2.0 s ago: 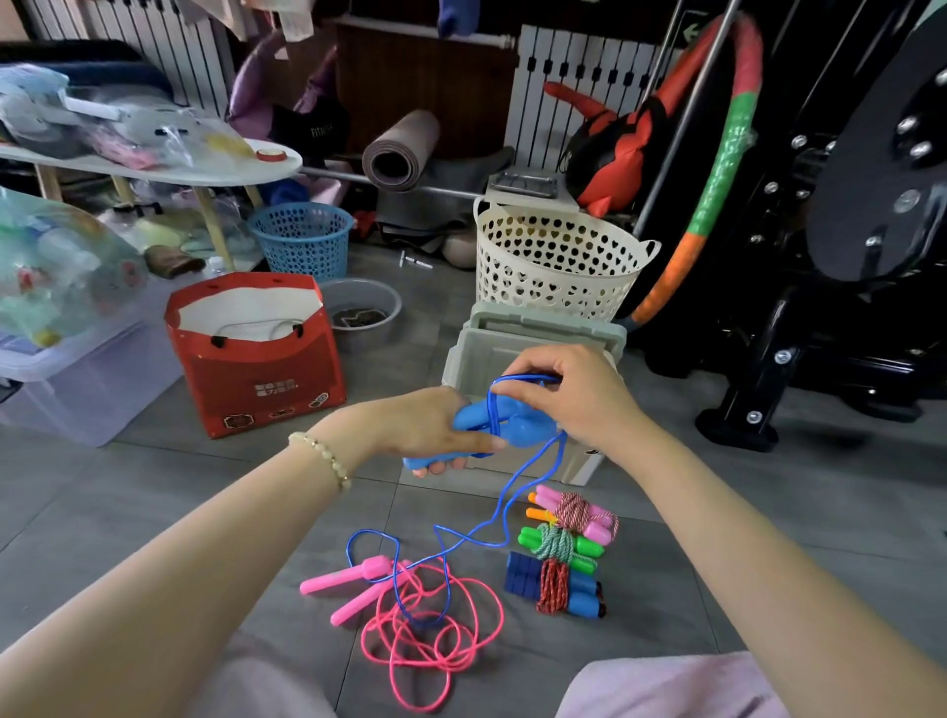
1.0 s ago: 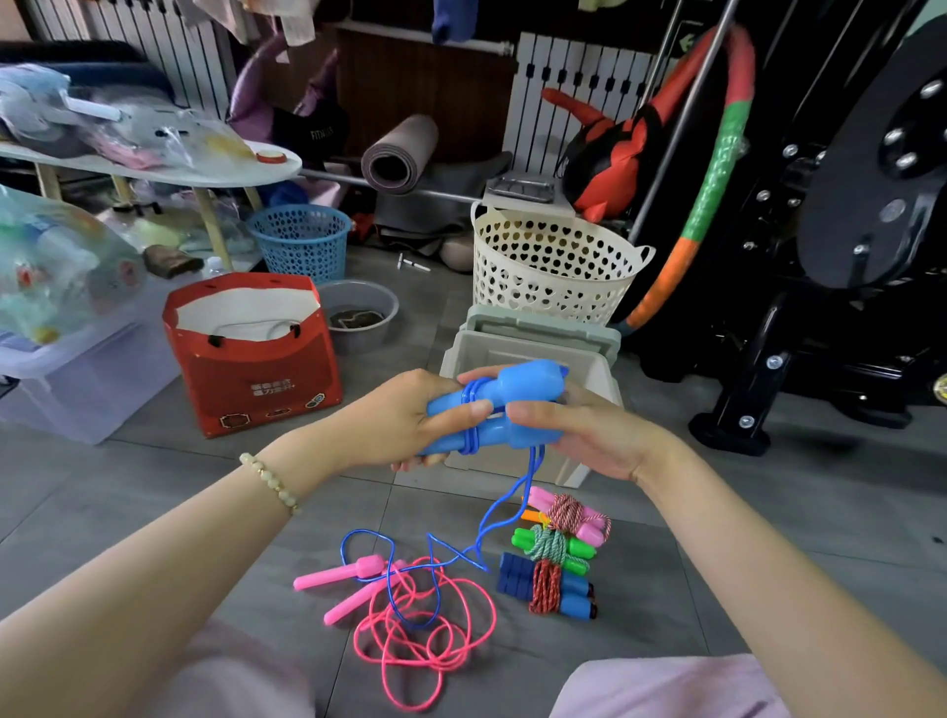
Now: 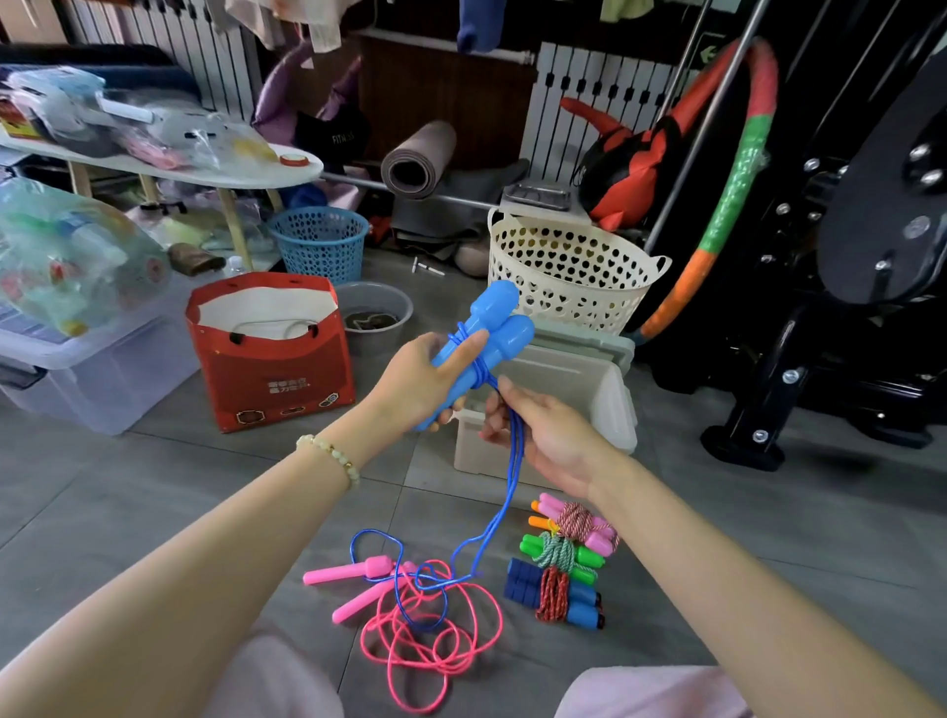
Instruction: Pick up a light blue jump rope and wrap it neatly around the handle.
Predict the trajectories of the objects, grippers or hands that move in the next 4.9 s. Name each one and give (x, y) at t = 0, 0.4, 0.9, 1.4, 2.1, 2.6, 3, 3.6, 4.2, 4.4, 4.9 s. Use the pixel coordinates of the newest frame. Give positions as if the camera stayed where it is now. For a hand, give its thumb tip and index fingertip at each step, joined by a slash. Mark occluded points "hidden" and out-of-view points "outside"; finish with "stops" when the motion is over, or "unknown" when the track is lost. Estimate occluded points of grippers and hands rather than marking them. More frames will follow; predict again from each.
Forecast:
light blue jump rope: (473, 352) (427, 328) (493, 401) (483, 451) (488, 454) (467, 400) (469, 376) (431, 344) (439, 325) (428, 331) (463, 395)
left hand: (485, 330)/(471, 367) (430, 303)/(438, 343) (509, 400)/(491, 412) (499, 446)/(449, 453) (495, 451)/(469, 442) (468, 352)/(464, 412) (467, 328)/(493, 353) (415, 305)/(441, 348) (416, 287)/(451, 334) (410, 295)/(441, 338) (471, 357)/(458, 399)
right hand: (495, 377)/(484, 409) (494, 406)/(498, 429) (520, 372)/(514, 391) (495, 421)/(517, 422) (497, 385)/(475, 411) (479, 387)/(483, 379) (465, 366)/(465, 371) (489, 401)/(476, 412) (498, 382)/(490, 401) (487, 387)/(484, 393) (477, 383)/(493, 395)

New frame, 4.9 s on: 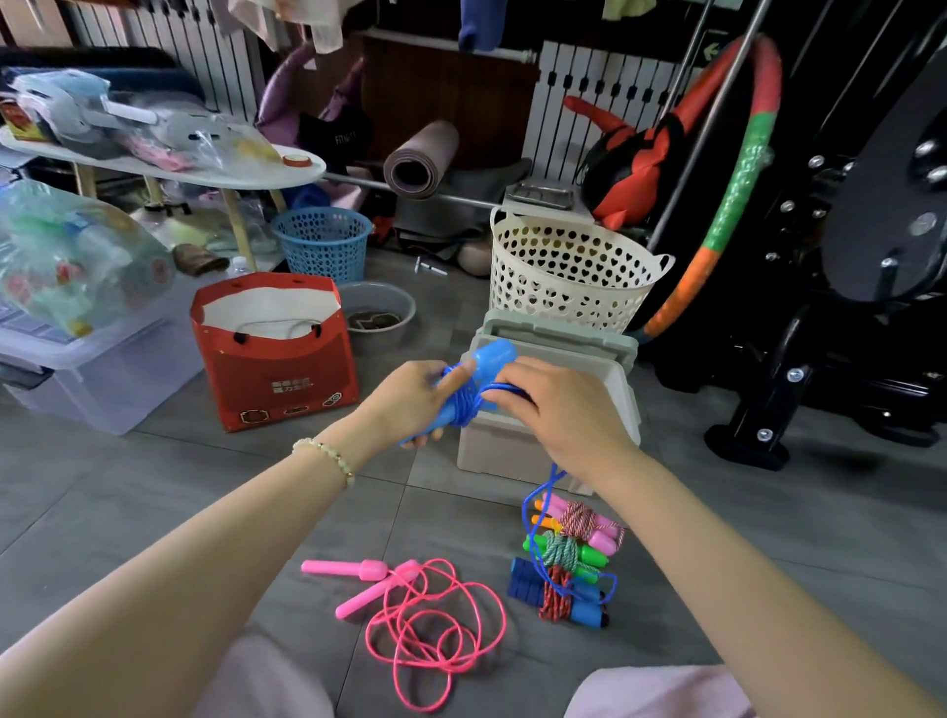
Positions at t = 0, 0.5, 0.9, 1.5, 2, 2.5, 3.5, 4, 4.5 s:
light blue jump rope: (466, 394) (484, 452) (489, 457) (493, 456) (470, 428) (474, 409) (431, 361) (489, 440) (514, 489)
left hand: (474, 355)/(461, 398) (516, 453)/(505, 458) (509, 454)/(484, 443) (512, 457)/(490, 430) (479, 381)/(463, 435) (477, 360)/(501, 345) (428, 324)/(426, 358) (514, 404)/(489, 437) (531, 482)/(506, 463)
right hand: (480, 382)/(495, 394) (477, 422)/(516, 411) (484, 414)/(518, 437) (489, 393)/(505, 431) (496, 412)/(464, 378) (512, 378)/(480, 388) (459, 413)/(468, 443) (493, 401)/(502, 401) (497, 430)/(519, 472)

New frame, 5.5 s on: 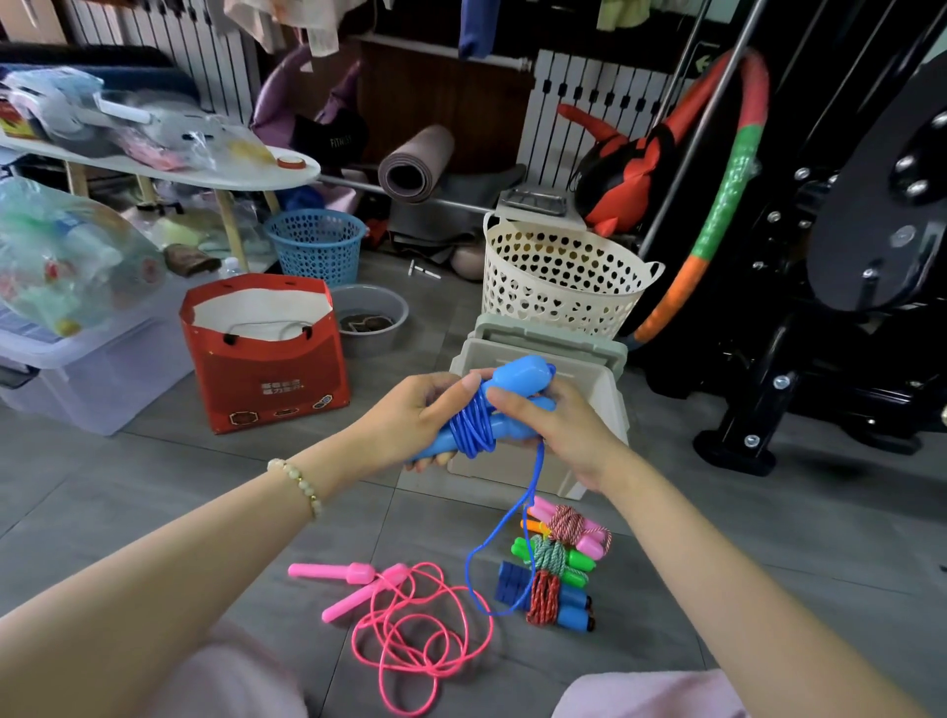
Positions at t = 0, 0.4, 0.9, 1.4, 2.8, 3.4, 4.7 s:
light blue jump rope: (475, 419) (465, 386) (419, 365) (424, 361) (474, 421) (481, 473) (474, 390)
left hand: (478, 374)/(500, 396) (472, 355)/(481, 377) (413, 327)/(423, 375) (420, 320)/(437, 364) (501, 437)/(459, 419) (499, 459)/(484, 453) (453, 346)/(489, 329)
right hand: (477, 394)/(473, 380) (472, 381)/(475, 381) (483, 417)/(463, 406) (471, 405)/(461, 424) (463, 412)/(478, 406) (506, 448)/(516, 445) (523, 364)/(461, 374)

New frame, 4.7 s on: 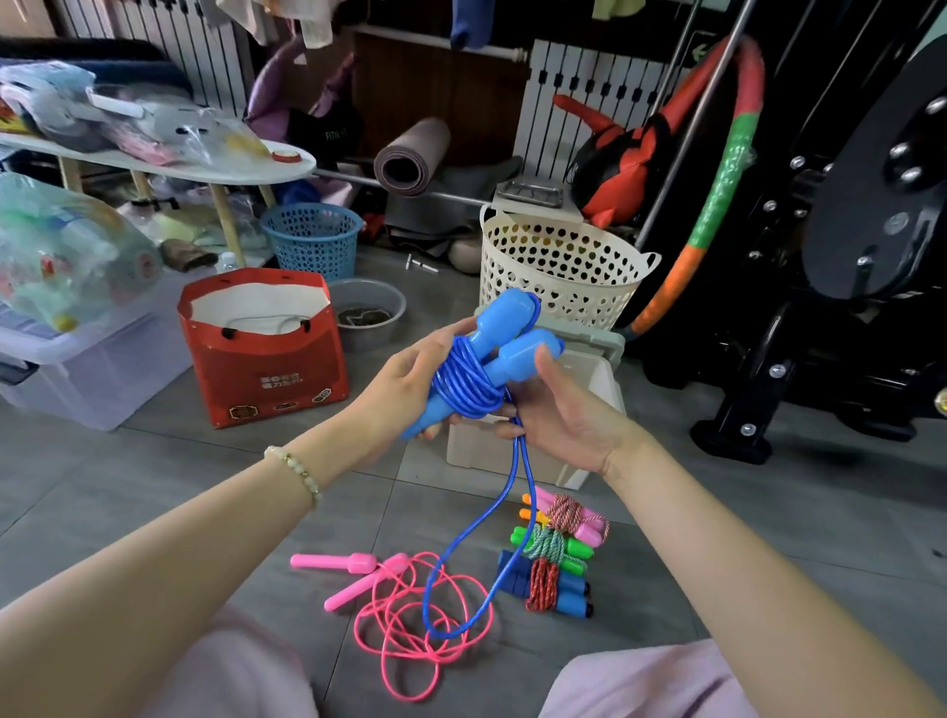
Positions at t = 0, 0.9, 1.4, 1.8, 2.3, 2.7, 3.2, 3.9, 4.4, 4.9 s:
light blue jump rope: (471, 378) (428, 339) (412, 345) (468, 401) (468, 436) (446, 403) (444, 360) (469, 349) (459, 343) (459, 339)
left hand: (450, 335)/(485, 317) (414, 301)/(420, 334) (412, 313)/(397, 326) (488, 377)/(475, 368) (485, 410)/(489, 409) (451, 365)/(455, 393) (426, 315)/(453, 357) (465, 315)/(467, 343) (450, 308)/(458, 340) (445, 315)/(449, 329)
right hand: (518, 349)/(458, 362) (474, 401)/(483, 405) (473, 392)/(462, 413) (500, 349)/(505, 388) (489, 389)/(487, 394) (475, 397)/(464, 408) (483, 343)/(465, 347) (506, 343)/(510, 355) (486, 342)/(479, 343) (482, 344)/(477, 339)

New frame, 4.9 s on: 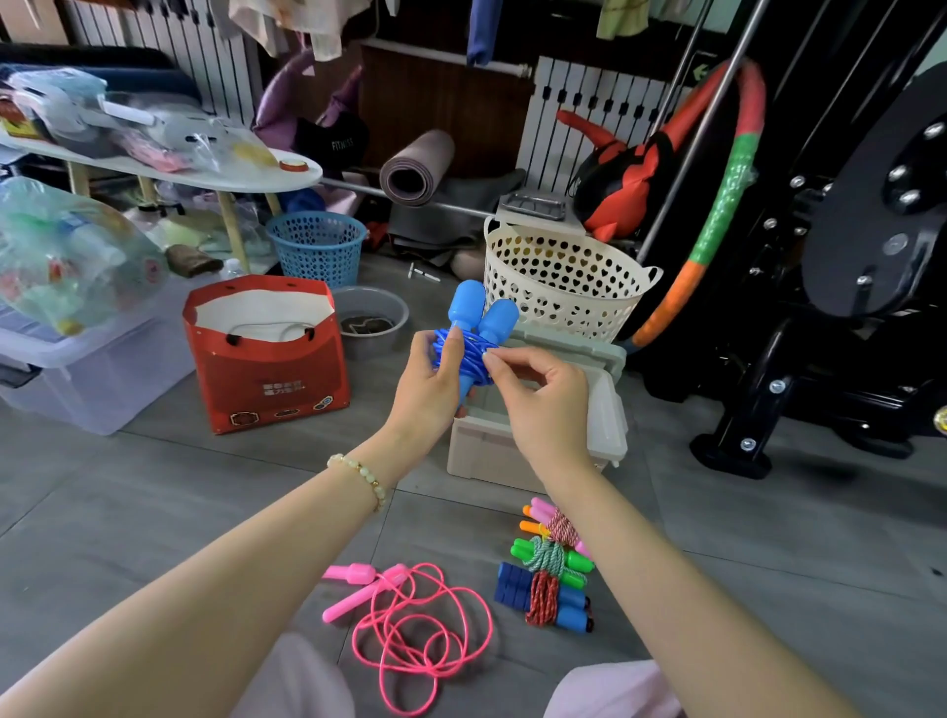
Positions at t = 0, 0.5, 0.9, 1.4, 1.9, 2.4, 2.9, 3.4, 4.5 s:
light blue jump rope: (468, 352) (472, 355) (470, 361) (466, 350) (458, 357) (446, 350) (461, 350) stops
left hand: (454, 328)/(457, 341) (472, 341)/(463, 331) (476, 353)/(462, 339) (468, 338)/(453, 332) (473, 350)/(448, 344) (443, 331)/(443, 346) (439, 321)/(460, 357) (441, 324)/(463, 368) (451, 322)/(458, 350)
right hand: (491, 357)/(486, 352) (502, 360)/(494, 353) (502, 366)/(494, 364) (487, 350)/(488, 347) (485, 356)/(490, 387) (457, 354)/(452, 354) (507, 337)/(531, 324) (531, 333)/(523, 336) (477, 345)/(480, 325)

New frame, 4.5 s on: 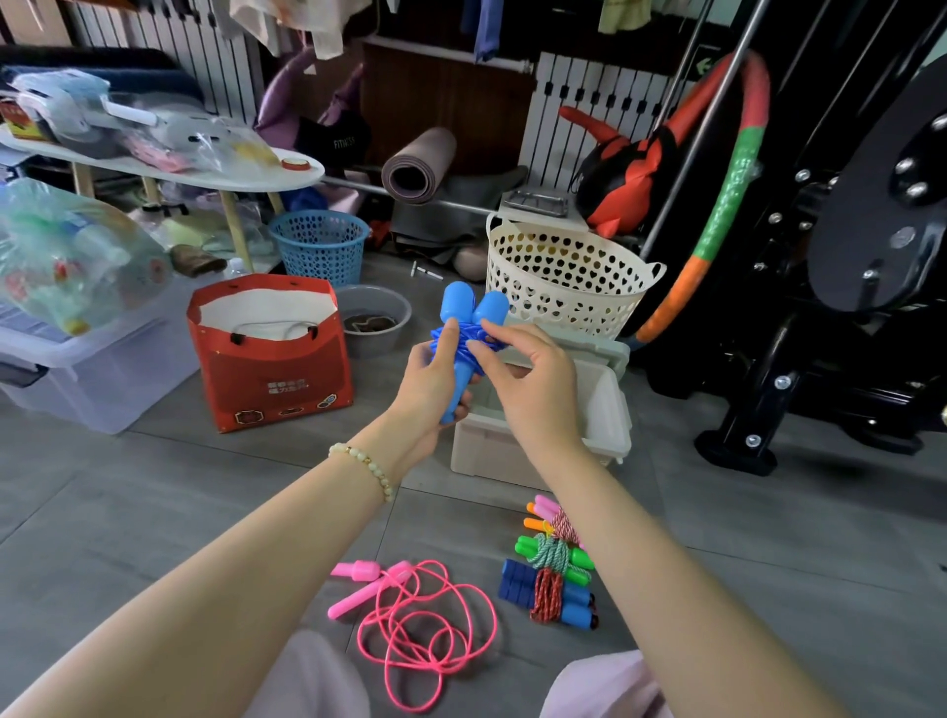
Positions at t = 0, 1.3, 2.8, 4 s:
light blue jump rope: (466, 345) (450, 358) (463, 348) (565, 456)
left hand: (453, 319)/(460, 347) (452, 331)/(444, 349) (453, 321)/(457, 357) (548, 418)/(538, 437)
right hand: (480, 342)/(482, 322) (458, 376)/(475, 361) (517, 344)/(517, 347) (597, 433)/(587, 435)

